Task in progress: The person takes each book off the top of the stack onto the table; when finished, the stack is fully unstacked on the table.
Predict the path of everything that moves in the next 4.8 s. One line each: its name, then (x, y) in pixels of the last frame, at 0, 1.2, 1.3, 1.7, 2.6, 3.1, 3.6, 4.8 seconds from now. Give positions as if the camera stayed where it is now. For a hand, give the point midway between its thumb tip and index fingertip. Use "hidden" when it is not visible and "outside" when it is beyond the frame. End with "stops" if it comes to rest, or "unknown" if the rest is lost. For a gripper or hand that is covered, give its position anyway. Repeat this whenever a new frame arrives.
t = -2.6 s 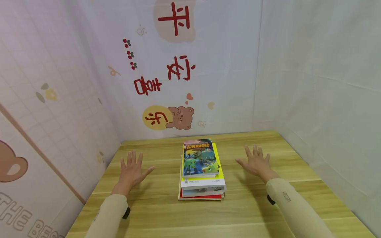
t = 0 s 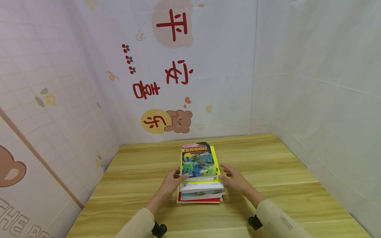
dark cartoon-cover book: (198, 161) (196, 161) (196, 161) (189, 160) (155, 153) (134, 154) (132, 159) (129, 159)
left hand: (184, 172) (182, 172) (181, 172) (173, 170) (140, 163) (118, 164) (114, 161) (167, 163)

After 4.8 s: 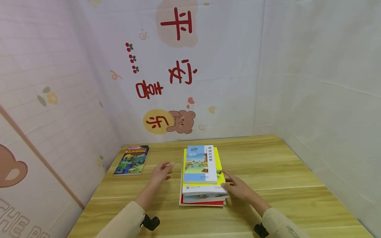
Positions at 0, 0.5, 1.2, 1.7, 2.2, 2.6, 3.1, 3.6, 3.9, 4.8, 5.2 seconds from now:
light blue and white book: (201, 163) (202, 164) (201, 164) (197, 165) (190, 164) (180, 155) (160, 145) (157, 152) (159, 156) stops
left hand: (170, 164) (184, 174) (185, 175) (181, 174) (174, 170) (165, 164) (146, 155) (144, 159) (145, 162) (151, 157) (157, 158)

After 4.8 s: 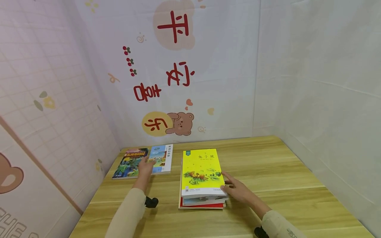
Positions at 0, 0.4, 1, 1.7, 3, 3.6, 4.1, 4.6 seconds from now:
yellow book: (202, 172) (202, 172) (202, 172) (203, 171) (191, 172) (182, 170) (166, 169) (148, 176)
left hand: (150, 159) (156, 160) (171, 168) (184, 185) (171, 184) (161, 181) (144, 182) (124, 191)

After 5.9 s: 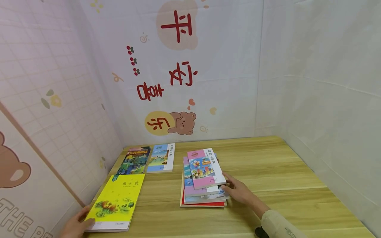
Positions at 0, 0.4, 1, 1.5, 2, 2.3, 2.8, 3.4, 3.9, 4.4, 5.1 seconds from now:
pink book with colorful balloon picture: (205, 168) (205, 168) (205, 168) (205, 168) (202, 169) (201, 168) (199, 170) (197, 169) (192, 167) (185, 168) (171, 168)

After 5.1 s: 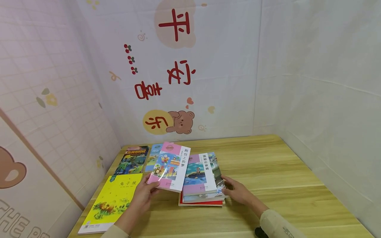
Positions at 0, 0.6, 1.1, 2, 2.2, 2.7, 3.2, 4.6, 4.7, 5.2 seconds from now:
pink book with colorful balloon picture: (170, 167) (156, 179) (154, 192) stops
pink book with blue sea picture: (199, 173) (199, 173) (199, 173) (199, 173) (199, 173) (199, 173) (199, 173) (205, 171) (206, 171) (212, 170)
left hand: (155, 179) (140, 192) (139, 205) (147, 190) (155, 184) (173, 179) (182, 182) (189, 184) (189, 185) (189, 188)
right hand: (222, 185) (222, 185) (222, 185) (222, 185) (222, 180) (217, 176) (217, 178) (221, 182) (222, 182) (231, 176)

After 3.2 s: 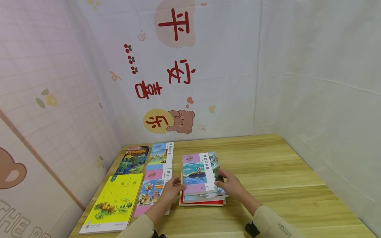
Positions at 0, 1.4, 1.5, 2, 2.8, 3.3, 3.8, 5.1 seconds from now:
pink book with blue sea picture: (199, 173) (205, 171) (205, 171) (212, 171) (233, 146) (234, 148) (229, 151) (230, 151)
left hand: (182, 182) (190, 183) (189, 184) (190, 188) unknown
right hand: (217, 178) (222, 181) (222, 181) (232, 176) (249, 157) (248, 157) (246, 154) (228, 170)

